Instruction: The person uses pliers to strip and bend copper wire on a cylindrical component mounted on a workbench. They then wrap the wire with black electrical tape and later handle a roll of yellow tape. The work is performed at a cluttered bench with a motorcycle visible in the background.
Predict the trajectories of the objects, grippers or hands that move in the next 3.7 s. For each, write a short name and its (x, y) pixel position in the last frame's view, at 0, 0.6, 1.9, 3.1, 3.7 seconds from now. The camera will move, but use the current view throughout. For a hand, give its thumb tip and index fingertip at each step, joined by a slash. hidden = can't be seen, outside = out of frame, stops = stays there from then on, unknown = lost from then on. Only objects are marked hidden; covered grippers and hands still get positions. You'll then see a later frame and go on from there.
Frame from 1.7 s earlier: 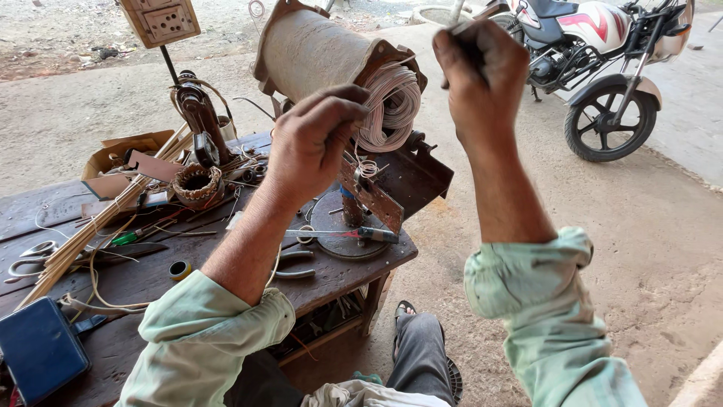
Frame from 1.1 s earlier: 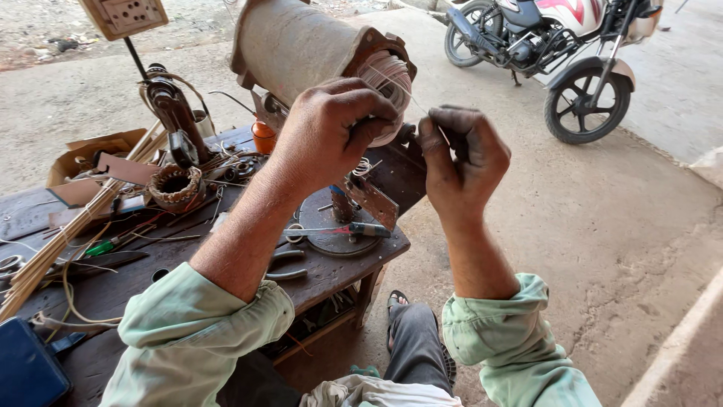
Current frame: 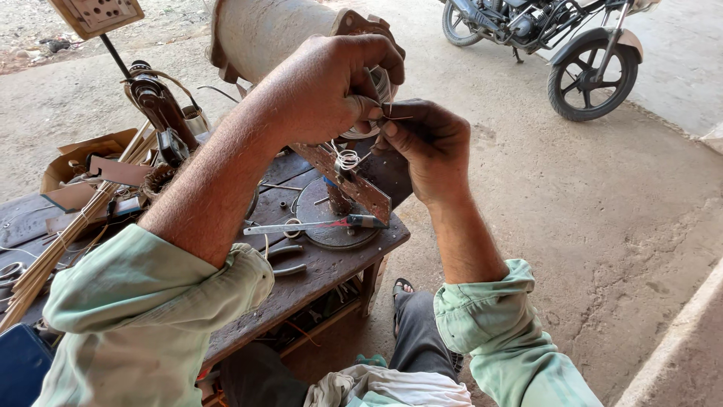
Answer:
white insulated copper wire: (390, 97) (381, 96) (379, 106) stops
left hand: (376, 108)/(399, 72) (380, 110)/(382, 84) (377, 112)/(378, 110) (380, 114)/(374, 110) (378, 112)/(372, 108)
right hand: (391, 126)/(390, 114) (386, 125)/(385, 116) (385, 123)/(398, 110) (390, 124)/(400, 115) (403, 122)/(417, 109)

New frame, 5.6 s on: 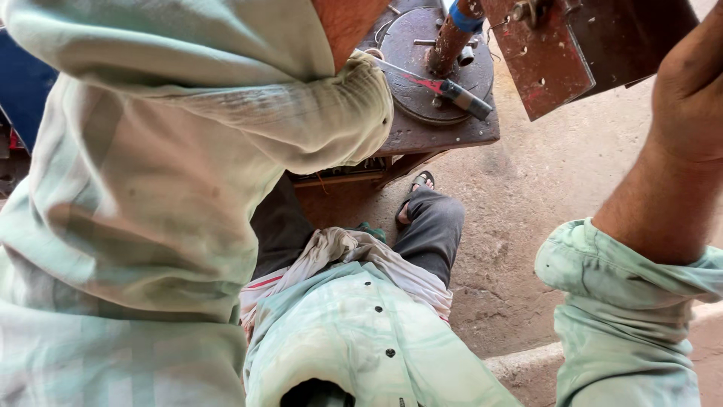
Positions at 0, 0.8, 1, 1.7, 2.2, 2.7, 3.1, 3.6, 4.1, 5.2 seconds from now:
dark-handled pliers: (378, 92) (378, 92) (368, 76) (562, 196) outside outside outside outside outside outside

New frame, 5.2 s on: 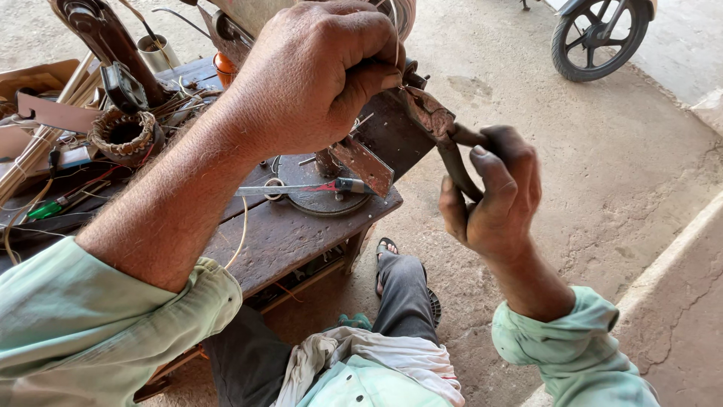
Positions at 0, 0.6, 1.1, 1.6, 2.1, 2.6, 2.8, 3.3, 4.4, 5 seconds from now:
dark-handled pliers: (451, 139) (443, 141) (432, 163) (436, 146) (442, 150) (459, 176) (468, 150) (442, 144) (456, 109) (421, 82)
white insulated copper wire: (398, 51) (397, 52) (399, 56) (396, 55) (395, 59) (396, 58) (394, 58) (393, 52) (381, 19) (377, 11)
left hand: (387, 78)/(379, 71) (385, 78)/(378, 70) (383, 80)/(378, 70) (381, 82)/(377, 72) (386, 84)/(378, 75) (385, 82)/(379, 73) (387, 81)/(378, 70) (389, 84)/(381, 71) (389, 64)/(397, 54) (376, 65)/(384, 58)
right hand: (444, 181)/(478, 155) (436, 176)/(471, 121) (478, 174)/(421, 161) (418, 187)/(459, 126) (457, 180)/(450, 169) (469, 213)/(448, 200) (462, 204)/(451, 182) (428, 175)/(452, 146) (429, 134)/(463, 94) (399, 98)/(429, 72)

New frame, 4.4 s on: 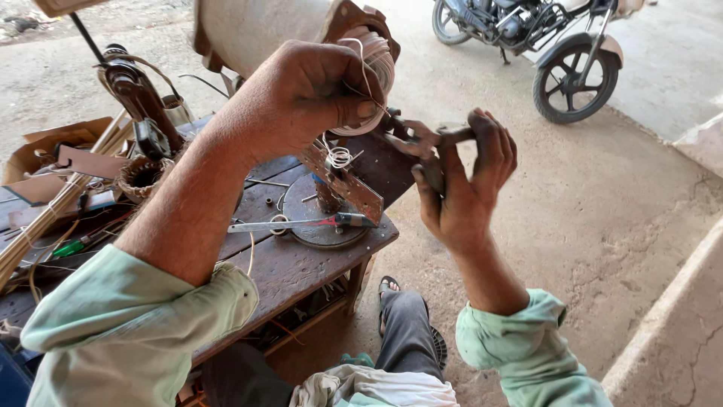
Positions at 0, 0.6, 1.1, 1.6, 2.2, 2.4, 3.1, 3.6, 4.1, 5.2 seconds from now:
dark-handled pliers: (435, 147) (403, 126) (400, 124) (404, 125) (448, 152) (454, 153) (442, 155) (425, 177) (420, 187) (424, 220)
white insulated copper wire: (366, 79) (364, 73) (367, 74) (368, 75) (379, 89) (378, 92) (380, 96) (382, 99) stops
left hand: (374, 113)/(380, 104) (365, 113)/(371, 108) (363, 112)/(376, 106) (374, 113)/(375, 110) (381, 117)/(377, 114) (382, 118)/(377, 113) (380, 122)/(372, 116) (379, 128)/(373, 118) stops
right hand: (414, 168)/(440, 134) (387, 140)/(411, 118) (386, 135)/(411, 109) (381, 141)/(423, 132) (437, 171)/(465, 148) (444, 175)/(473, 152) (439, 184)/(466, 172) (424, 226)/(435, 156) (448, 202)/(429, 195) (448, 234)/(429, 234)

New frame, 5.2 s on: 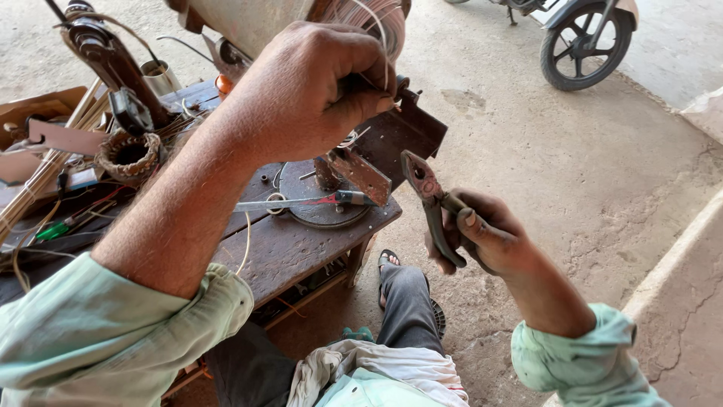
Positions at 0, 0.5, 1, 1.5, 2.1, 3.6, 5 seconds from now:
dark-handled pliers: (437, 205) (424, 153) (393, 139) (401, 152) stops
white insulated copper wire: (386, 70) (387, 69) (378, 52) (376, 47) (360, 27) (366, 61) (378, 44)
left hand: (384, 100)/(380, 90) (384, 109)/(380, 91) (397, 101)/(386, 65) (360, 77)/(374, 64) (356, 86)/(361, 68) (355, 78)/outside (367, 58)/(370, 45)
right hand: (459, 217)/(437, 216) (433, 185)/(451, 159) (392, 168)/(400, 143) (387, 95)/(397, 88) (373, 73)/(355, 46) (404, 97)/(378, 71) (390, 60)/(395, 42)

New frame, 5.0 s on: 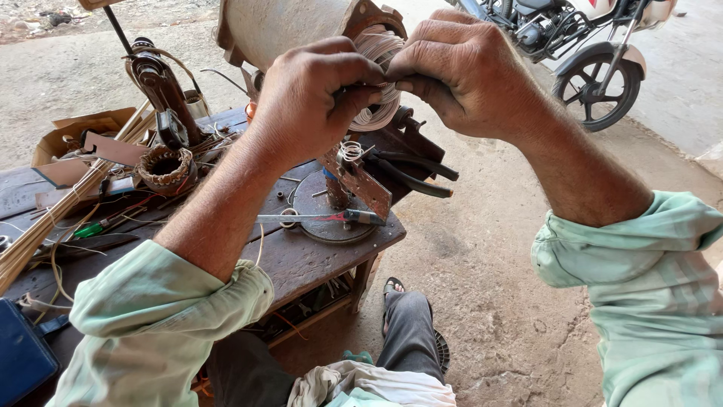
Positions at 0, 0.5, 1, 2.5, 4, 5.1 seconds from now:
black electrical tape roll: (289, 218) (289, 218) (289, 218) (311, 235) (355, 288) (357, 276)
left hand: (375, 90)/(378, 80) (376, 80)/(383, 69) (215, 206)/(204, 194) (314, 253)/(313, 241) (357, 315)/(358, 301) (352, 298)/(345, 264)
right hand: (395, 93)/(399, 78) (407, 83)/(407, 70) (457, 259)/(459, 247) (340, 251)/(342, 233) (355, 279)/(352, 263) (364, 268)/(357, 252)

